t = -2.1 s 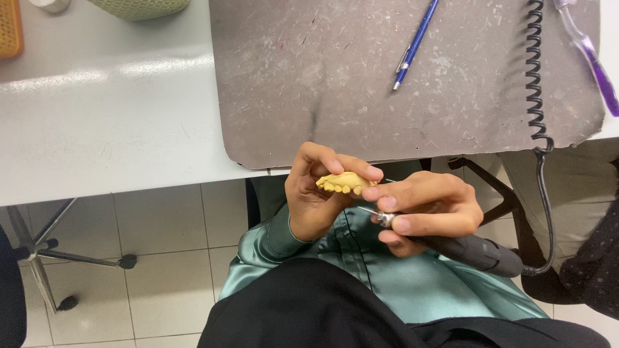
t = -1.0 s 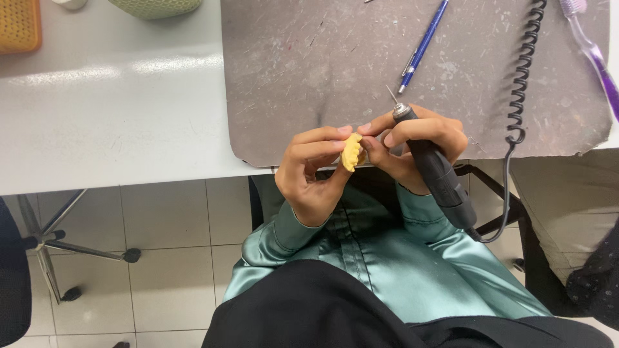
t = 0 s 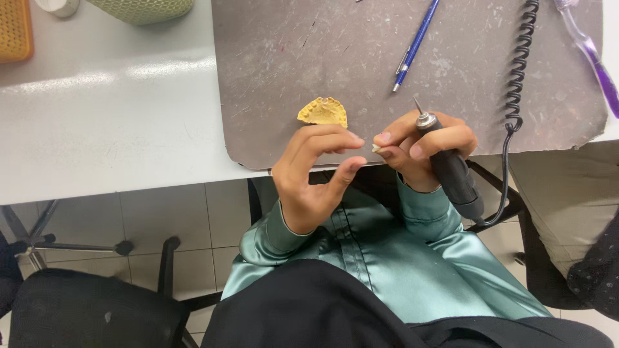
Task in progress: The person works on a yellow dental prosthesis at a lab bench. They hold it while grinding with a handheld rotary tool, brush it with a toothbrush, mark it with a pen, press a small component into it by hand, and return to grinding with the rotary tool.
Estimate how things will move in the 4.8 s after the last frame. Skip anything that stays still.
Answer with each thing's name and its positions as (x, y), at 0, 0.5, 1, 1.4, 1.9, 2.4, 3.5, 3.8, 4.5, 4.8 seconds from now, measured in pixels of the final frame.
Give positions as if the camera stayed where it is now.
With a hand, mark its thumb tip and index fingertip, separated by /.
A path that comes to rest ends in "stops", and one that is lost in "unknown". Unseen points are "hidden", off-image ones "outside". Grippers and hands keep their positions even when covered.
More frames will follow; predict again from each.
black corded rotary tool: (451, 169) (446, 173) (446, 173) (445, 167) (453, 164) (465, 129) (462, 186) (467, 187) (467, 210) (466, 210)
small ivory dental crown: (376, 148) (369, 153) (365, 156) (364, 152) (353, 145) (340, 147) (358, 191) (362, 204) (362, 194) (360, 196)
left hand: (365, 156)/(350, 138) (366, 161)/(363, 148) (361, 155)/(357, 144) (358, 152)/(354, 144) (350, 149)/(348, 140) (338, 150)/(339, 146) (355, 195)/(352, 186) (357, 207)/(355, 201) (360, 197)/(349, 188) (356, 199)/(351, 186)
right hand: (384, 148)/(422, 142) (377, 156)/(418, 146) (379, 166)/(409, 149) (376, 156)/(406, 141) (410, 162)/(412, 139) (472, 104)/(406, 123) (486, 204)/(407, 188) (478, 197)/(434, 173) (443, 236)/(412, 194) (453, 235)/(418, 189)

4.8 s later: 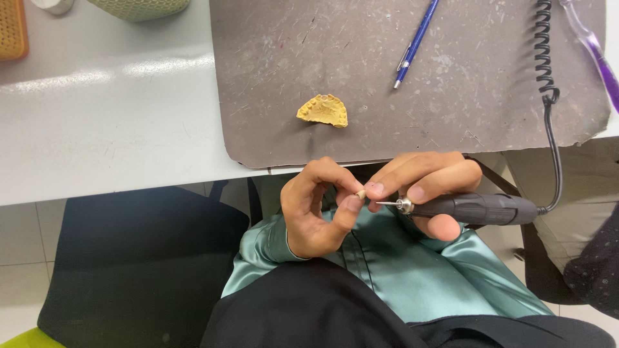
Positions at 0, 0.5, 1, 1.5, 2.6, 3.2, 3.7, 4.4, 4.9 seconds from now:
black corded rotary tool: (468, 208) (462, 212) (459, 222) (460, 224) (463, 243) (457, 253) (454, 255) (450, 258) (447, 256)
small ivory dental crown: (361, 194) (359, 195) (357, 198) (359, 207) (363, 215) (359, 221) (360, 222) (358, 220) (357, 218)
left hand: (356, 197)/(351, 184) (353, 199)/(349, 191) (356, 200)/(349, 187) (363, 210)/(352, 191) (360, 221)/(358, 204) (361, 223)/(353, 210) (363, 223)/(355, 210) (360, 222)/(354, 209) (357, 220)/(353, 208)
right hand: (455, 233)/(419, 187) (435, 237)/(411, 195) (432, 249)/(412, 203) (443, 255)/(418, 209) (405, 244)/(425, 221) (395, 249)/(413, 227) (396, 250)/(419, 231) (387, 247)/(416, 232) (388, 246)/(413, 226)

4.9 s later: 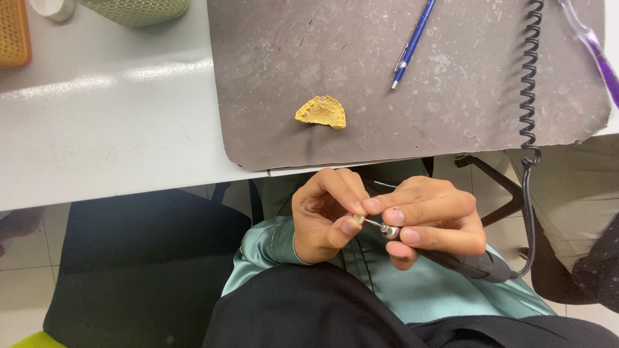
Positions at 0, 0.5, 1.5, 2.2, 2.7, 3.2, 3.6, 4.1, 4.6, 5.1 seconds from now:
small ivory dental crown: (358, 218) (359, 222) (361, 222) (362, 222) (362, 223) (363, 223) (360, 223) (360, 208) (361, 203) (360, 201)
left hand: (357, 221)/(354, 209) (360, 223)/(356, 210) (361, 225)/(356, 210) (359, 227)/(356, 212) (360, 227)/(358, 214) (357, 227)/(355, 214) (359, 225)/(356, 210) (355, 208)/(364, 204) (352, 200)/(366, 199) (352, 198)/(366, 196)
right hand: (389, 246)/(414, 227) (396, 258)/(419, 236) (389, 251)/(414, 233) (391, 253)/(413, 232) (395, 253)/(413, 233) (393, 251)/(414, 232) (391, 252)/(414, 234) (402, 245)/(423, 222) (386, 234)/(413, 218) (382, 229)/(410, 217)

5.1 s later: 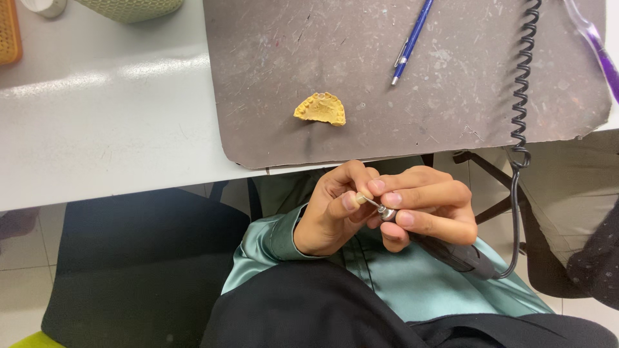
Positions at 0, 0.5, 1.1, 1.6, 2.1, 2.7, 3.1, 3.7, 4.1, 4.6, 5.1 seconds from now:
black corded rotary tool: (443, 246) (440, 245) (438, 245) (435, 244) (438, 243) (438, 244) (438, 242) (438, 240) (442, 240) (442, 247) (460, 213)
small ivory dental crown: (360, 198) (360, 195) (362, 196) (362, 194) (360, 194) (360, 193) (358, 191) (356, 190) (353, 190) (362, 184) (362, 162)
left hand: (351, 196)/(365, 194) (351, 193)/(368, 192) (351, 194)/(369, 193) (354, 191)/(369, 192) (352, 190)/(365, 193) (352, 189)/(364, 190) (350, 189)/(361, 187) (352, 187)/(361, 185) (347, 186)/(358, 186) (354, 185)/(355, 177) (357, 162)/(355, 160)
right hand: (382, 227)/(410, 215) (383, 226)/(411, 211) (385, 227)/(413, 213) (383, 228)/(411, 213) (387, 223)/(410, 209) (387, 221)/(408, 203) (386, 222)/(406, 204) (385, 214)/(407, 200) (401, 224)/(422, 205) (398, 242)/(414, 216) (415, 196)/(418, 170)

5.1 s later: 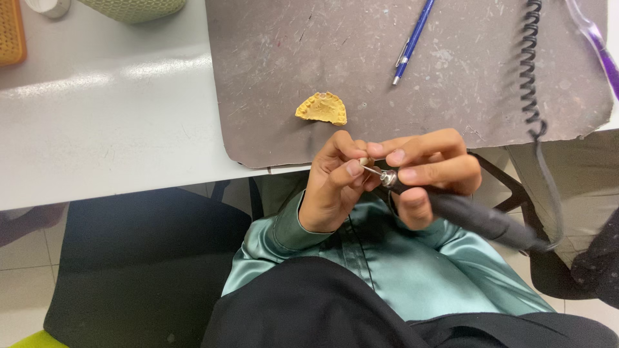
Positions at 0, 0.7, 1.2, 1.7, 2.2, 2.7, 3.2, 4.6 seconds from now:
black corded rotary tool: (460, 211) (490, 44) (467, 47) stops
small ivory dental crown: (363, 161) (345, 142) (356, 147) (352, 142) hidden hidden hidden hidden
purple and clear toothbrush: (595, 38) (595, 38) (595, 38) (611, 58) (417, 153) (411, 151) (395, 157) (397, 162)
left hand: (358, 161)/(355, 159) (342, 147)/(339, 143) (356, 148)/(349, 145) (352, 146)/(341, 139) (343, 150)/(336, 137) (334, 142)/(327, 138) (327, 155)/(321, 140) (324, 158)/(316, 145)
right hand: (415, 195)/(419, 169) (462, 78)/(509, 18) (578, 70)/(604, 57) (581, 97)/(595, 77) (414, 155)/(411, 134) (411, 154)/(410, 135) (395, 159)/(392, 136) (395, 163)/(392, 138)

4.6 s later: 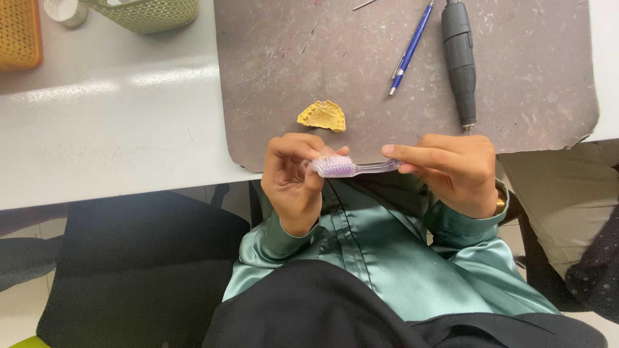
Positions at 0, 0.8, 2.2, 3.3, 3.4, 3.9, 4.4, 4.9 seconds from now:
purple and clear toothbrush: (393, 166) (400, 162) (507, 53) stops
left hand: (324, 164)/(316, 151) (323, 157)/(315, 153) (349, 165)/(344, 158) (355, 167)/(350, 161) (357, 169)/(351, 160) (354, 166)/(342, 156) (351, 162)/(344, 155) (346, 146)/(316, 101)
right hand: (393, 170)/(389, 146) (402, 163)/(399, 142) (452, 102)/(470, 85) (390, 153)/(374, 150) (369, 159)/(369, 154) (357, 166)/(361, 153) (356, 163)/(361, 142) (378, 126)/(391, 117)

